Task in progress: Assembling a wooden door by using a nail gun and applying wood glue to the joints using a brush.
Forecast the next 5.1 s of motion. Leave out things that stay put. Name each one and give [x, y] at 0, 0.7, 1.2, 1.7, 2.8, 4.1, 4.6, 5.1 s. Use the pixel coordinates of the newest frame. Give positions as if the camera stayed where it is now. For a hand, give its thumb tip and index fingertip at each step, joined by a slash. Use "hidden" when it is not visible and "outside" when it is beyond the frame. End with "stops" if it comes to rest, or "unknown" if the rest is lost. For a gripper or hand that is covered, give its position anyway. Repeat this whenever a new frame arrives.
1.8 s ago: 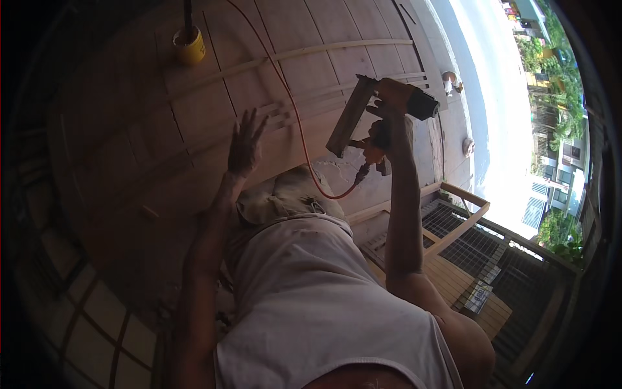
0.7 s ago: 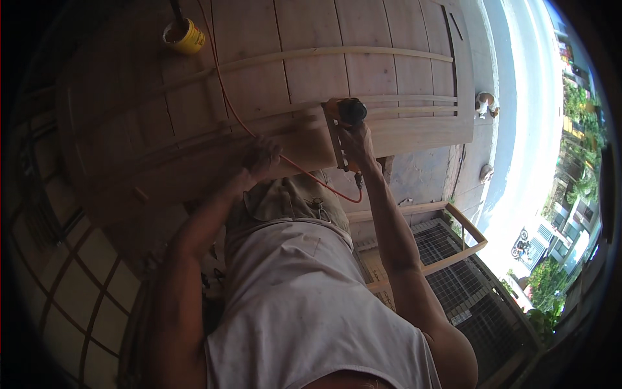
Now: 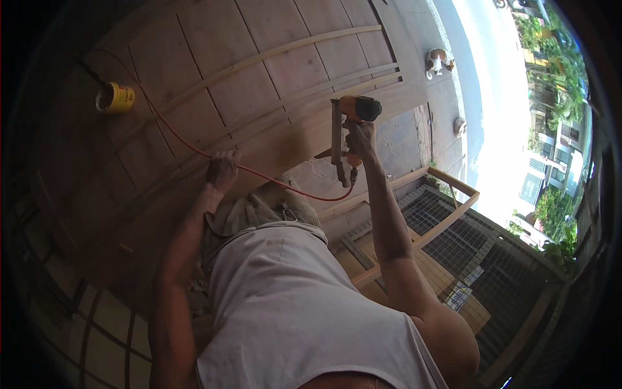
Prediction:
orange and black pneumatic nail gun: [352, 120] [376, 89] [380, 84] [382, 84] [402, 78] [385, 106] [409, 119] [398, 175]
left hand: [238, 161]/[239, 156] [277, 143]/[268, 118] [281, 141]/[270, 117] [280, 139]/[270, 115] [287, 149]/[282, 126] [270, 145]/[268, 135] [220, 153]/[196, 136] [221, 159]/[195, 150]
right hand: [347, 122]/[348, 126] [368, 97]/[366, 104] [369, 94]/[369, 97] [374, 96]/[372, 100] [395, 87]/[393, 92] [368, 126]/[369, 116] [400, 120]/[397, 120] [405, 159]/[399, 152]

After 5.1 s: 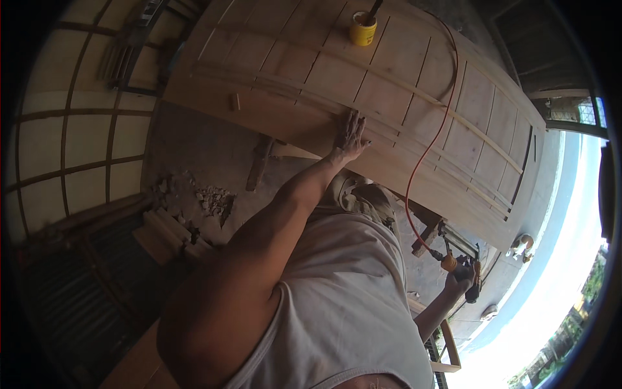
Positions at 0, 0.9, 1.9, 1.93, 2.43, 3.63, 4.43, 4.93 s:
orange and black pneumatic nail gun: [466, 270] [478, 221] [500, 122] [501, 121] [502, 115] stops
left hand: [370, 143]/[363, 117] [366, 142]/[359, 126] [393, 131]/[370, 109] [394, 132]/[371, 109] unknown
right hand: [474, 268]/[473, 261] [476, 233]/[476, 223] [503, 128]/[502, 121] [502, 128]/[501, 120] [494, 131]/[489, 134] [325, 104]/[319, 102] [304, 121]/[300, 104] [331, 123]/[334, 117]

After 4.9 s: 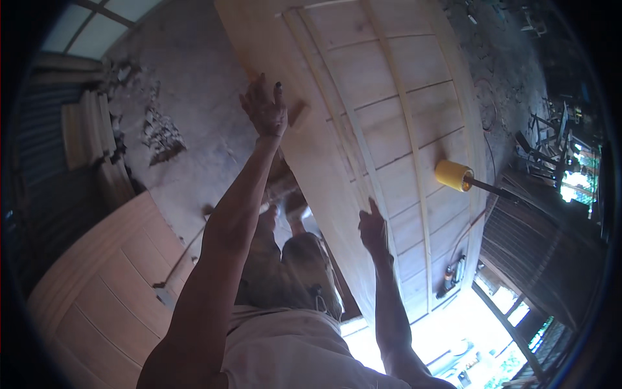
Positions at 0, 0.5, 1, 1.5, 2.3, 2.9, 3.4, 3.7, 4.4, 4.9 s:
left hand: [281, 85]/[262, 75] [277, 67]/[262, 54] [278, 68]/[262, 55] [279, 67]/[261, 54] [277, 67]/[257, 55] [278, 66]/[258, 53] [276, 67]/[256, 52] [273, 66]/[251, 50] [255, 67]/[245, 47] [244, 60]/[246, 45]
right hand: [360, 214]/[363, 207] [288, 57]/[296, 45] [309, 46]/[308, 35] [336, 61]/[326, 54] [333, 35]/[318, 16] [332, 43]/[314, 31] [339, 76]/[332, 82] [363, 140]/[353, 132] [353, 112]/[345, 114] [392, 236]/[381, 226]

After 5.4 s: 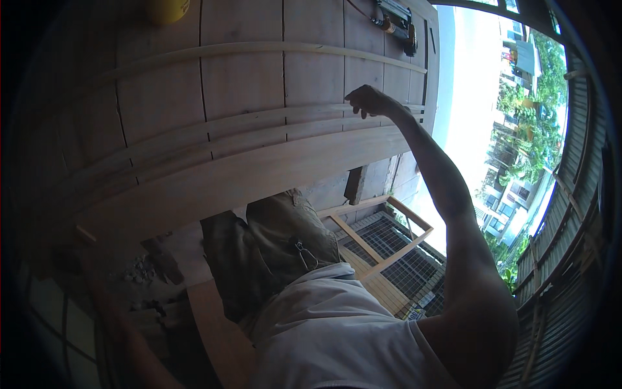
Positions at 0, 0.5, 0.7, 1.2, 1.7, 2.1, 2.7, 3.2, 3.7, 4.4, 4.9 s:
left hand: [54, 241]/[45, 243] [109, 167]/[85, 163] [175, 107]/[143, 101] [176, 100]/[147, 97] [177, 103]/[147, 97] [169, 108]/[143, 101] [165, 109]/[139, 101] [168, 110]/[146, 98] [157, 112]/[135, 103] [156, 112]/[131, 106] [167, 107]/[140, 102]
right hand: [354, 101]/[349, 98] [318, 96]/[301, 92] [315, 94]/[296, 92] [315, 100]/[291, 107] [353, 101]/[334, 103] [322, 106]/[301, 107] [399, 108]/[402, 112] [358, 109]/[359, 118] [394, 103]/[391, 106] [385, 113]/[377, 110] [318, 131]/[326, 118]

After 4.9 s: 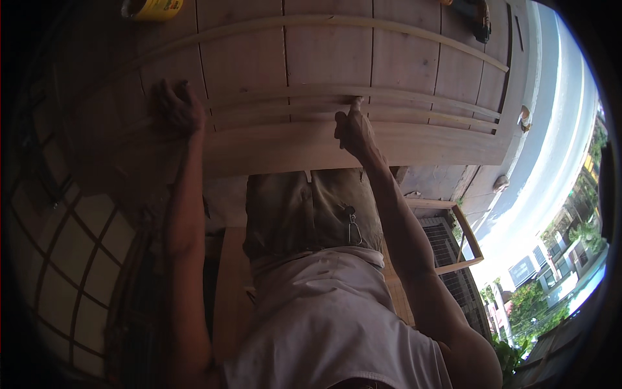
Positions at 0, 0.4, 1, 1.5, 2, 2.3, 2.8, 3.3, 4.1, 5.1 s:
left hand: [187, 82]/[164, 79] [188, 78]/[167, 76] [164, 134]/[144, 142] [164, 132]/[141, 146] [159, 137]/[140, 150] [164, 133]/[145, 145] [151, 132]/[134, 136] [174, 132]/[153, 136] [199, 133]/[162, 132] [200, 129]/[162, 131]
right hand: [341, 115]/[361, 101] [332, 114]/[326, 98] [226, 125]/[214, 109] [281, 103]/[266, 95] [226, 118]/[208, 99] [278, 110]/[257, 88] [266, 133]/[255, 114] [268, 117]/[253, 95] [260, 130]/[238, 110] [269, 121]/[240, 102]

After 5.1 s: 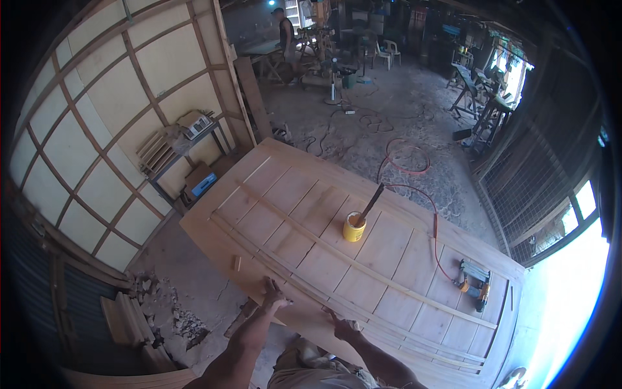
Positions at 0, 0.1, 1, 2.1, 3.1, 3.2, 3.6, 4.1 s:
right hand: [337, 330]/[331, 309] [343, 333]/[338, 312] [372, 339]/[381, 327] [406, 296]/[431, 270] [347, 359]/[354, 350] [347, 358]/[354, 350] [281, 353]/[288, 346] [285, 351]/[297, 349]

